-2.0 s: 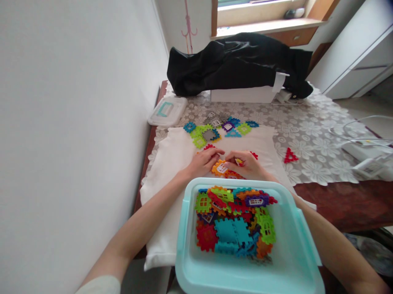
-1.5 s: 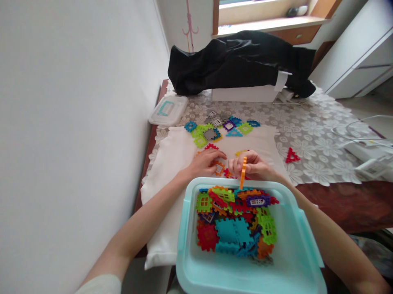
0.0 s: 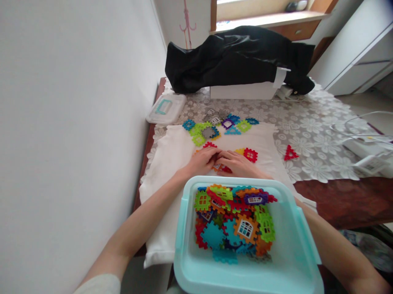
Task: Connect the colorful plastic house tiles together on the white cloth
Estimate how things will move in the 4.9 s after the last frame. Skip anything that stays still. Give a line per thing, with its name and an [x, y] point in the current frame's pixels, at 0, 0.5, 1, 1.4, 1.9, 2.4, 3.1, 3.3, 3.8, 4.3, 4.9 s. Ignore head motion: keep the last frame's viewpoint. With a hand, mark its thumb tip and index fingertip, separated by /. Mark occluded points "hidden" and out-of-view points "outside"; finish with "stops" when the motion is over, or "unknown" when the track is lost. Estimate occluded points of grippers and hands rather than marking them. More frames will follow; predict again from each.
orange window tile: hidden [217, 165] [218, 164] [220, 165] [219, 168] [221, 167] [229, 162] [223, 162] [230, 171] [222, 182] [202, 199]
left hand: [215, 160]/[223, 156] [220, 154]/[224, 151] [221, 155]/[224, 150] [221, 155]/[226, 151] [221, 155]/[225, 153] [221, 156]/[224, 155] stops
right hand: [218, 172]/[215, 168] [217, 170]/[215, 163] [218, 170]/[214, 161] [220, 172]/[213, 162] [221, 167]/[214, 165] [220, 167]/[216, 165] [229, 154]/[228, 157] [227, 156]/[225, 160] [248, 159]/[231, 164] [249, 171]/[236, 184] [220, 165]/[217, 157]

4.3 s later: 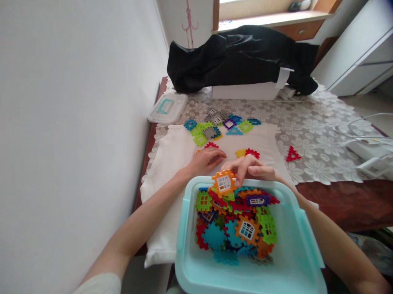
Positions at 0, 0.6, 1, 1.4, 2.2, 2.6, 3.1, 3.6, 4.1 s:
orange window tile: [224, 183] [203, 199] stops
red square tile: [211, 146] [211, 146] [211, 146] [213, 151] [219, 156] [221, 157] [221, 159] [222, 160] [220, 164]
left hand: [223, 159]/[226, 159] [221, 158]/[223, 157] [222, 157]/[226, 151] [218, 152]/[221, 150] [219, 155]/[224, 151] [217, 153]/[221, 152] [220, 155]/[223, 153] stops
right hand: [251, 171]/[238, 185] [222, 165]/[219, 157] [222, 168]/[217, 153] [222, 168]/[216, 152] [222, 165]/[218, 154] [222, 165]/[218, 155] [222, 165]/[218, 155] [221, 167]/[217, 157] [221, 169]/[215, 158]

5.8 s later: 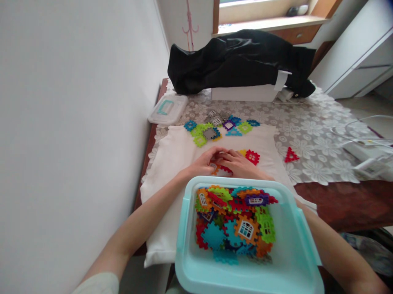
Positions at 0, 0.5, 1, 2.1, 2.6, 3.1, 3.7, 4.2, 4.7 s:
orange window tile: [214, 169] [214, 166] [215, 160] [215, 152] [216, 158] [217, 160] stops
lime green window tile: [200, 141] [200, 141] [200, 141] [200, 141] [200, 141] [202, 140] [210, 150] [213, 151] [213, 152]
gray square tile: [210, 134] [210, 134] [210, 134] [210, 134] [210, 134] [212, 134] [217, 141] [220, 142] [222, 144]
left hand: [213, 171]/[227, 154] [216, 174]/[230, 154] [218, 163]/[227, 151] [215, 159]/[219, 148] [211, 165]/[223, 148] [211, 154]/[214, 144] [211, 154]/[216, 147] [213, 155]/[217, 148] [214, 156]/[218, 149]
right hand: [218, 177]/[212, 165] [218, 171]/[216, 163] [220, 167]/[219, 159] [226, 164]/[219, 156] [222, 166]/[215, 159] [221, 165]/[214, 159] [224, 165]/[218, 156] [220, 166]/[216, 158] [220, 168]/[215, 159]

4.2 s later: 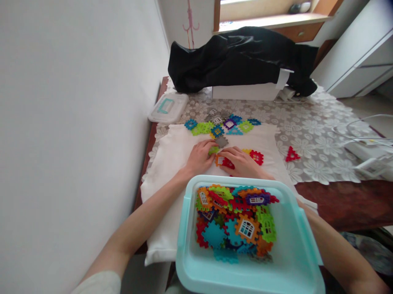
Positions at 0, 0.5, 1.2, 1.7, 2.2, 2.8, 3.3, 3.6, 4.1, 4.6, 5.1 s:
orange window tile: [220, 161] [219, 161] [220, 162] [220, 163] [220, 164] [220, 164] [220, 164] [220, 164] [236, 153] [258, 183] [241, 229]
red square tile: [228, 163] [226, 164] [227, 163] [227, 164] [227, 165] [227, 165] [227, 166] [227, 166] [241, 162] [262, 189] [257, 184]
left hand: [213, 154]/[218, 147] [215, 155]/[219, 148] [214, 155]/[219, 150] [214, 155]/[219, 150] [215, 155]/[219, 150] [215, 155]/[220, 150] [215, 155]/[220, 150] [215, 155]/[220, 150] [216, 155]/[220, 150] [218, 154]/[219, 146] [221, 149]/[217, 143]
right hand: [221, 165]/[216, 157] [220, 167]/[216, 158] [220, 168]/[217, 158] [221, 168]/[217, 158] [220, 169]/[216, 159] [220, 169]/[216, 160] [220, 170]/[216, 161] [222, 170]/[215, 160] [244, 157]/[237, 149] [278, 192]/[255, 176] [280, 190]/[244, 178]

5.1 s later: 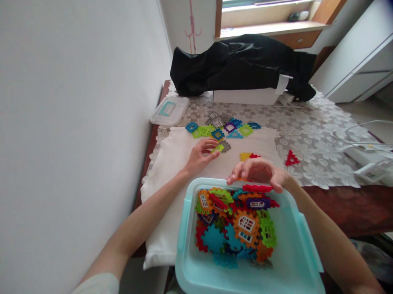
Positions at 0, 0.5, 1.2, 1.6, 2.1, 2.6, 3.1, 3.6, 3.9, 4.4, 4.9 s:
red square tile: [257, 188] [268, 231] stops
lime green window tile: [219, 149] [218, 149] [222, 157] [225, 157] [222, 155] [221, 158] [219, 162] [233, 168] [246, 171] [232, 198] [232, 198]
left hand: [221, 152]/[217, 146] [221, 153]/[217, 148] [227, 165]/[227, 158] [226, 165]/[224, 163] [224, 160]/[220, 159] [223, 156]/[218, 155] [222, 155]/[218, 155] [217, 158]/[219, 148] [219, 161]/[221, 148] [220, 163]/[223, 150] [223, 165]/[225, 152]
right hand: [280, 194]/[244, 181] [250, 171]/[241, 176] [232, 151]/[238, 161] [229, 153]/[238, 164] [227, 157]/[226, 158] [225, 159]/[224, 158] [224, 161]/[226, 164] [237, 159]/[238, 164] [251, 162]/[251, 171] [237, 170]/[232, 172] [224, 163]/[224, 164]

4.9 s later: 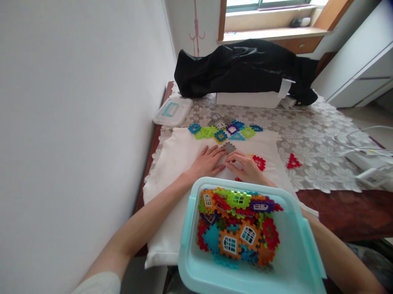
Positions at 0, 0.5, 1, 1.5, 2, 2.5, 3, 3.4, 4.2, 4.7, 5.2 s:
gray square tile: [229, 148] [224, 155] [225, 157] [230, 157] [246, 179] [243, 196] [246, 204] stops
red window tile: [259, 163] [259, 163] [259, 163] [259, 163] [259, 163] [259, 163] [259, 163] [259, 163] [254, 160] [251, 159] [249, 159]
left hand: [225, 166]/[228, 154] [225, 164]/[223, 161] [224, 157]/[225, 160] [217, 149]/[219, 143] [221, 161]/[220, 149] [221, 161]/[222, 149] [221, 162]/[221, 146] [225, 166]/[222, 147] [225, 168]/[224, 152] stops
right hand: [227, 165]/[226, 166] [228, 162]/[227, 163] [229, 160]/[227, 160] [237, 153]/[236, 153] [252, 168]/[252, 167] [250, 186]/[249, 185] [233, 155]/[234, 144] [227, 166]/[228, 148] [241, 156]/[243, 150] [244, 156]/[242, 153] [240, 157]/[240, 152]

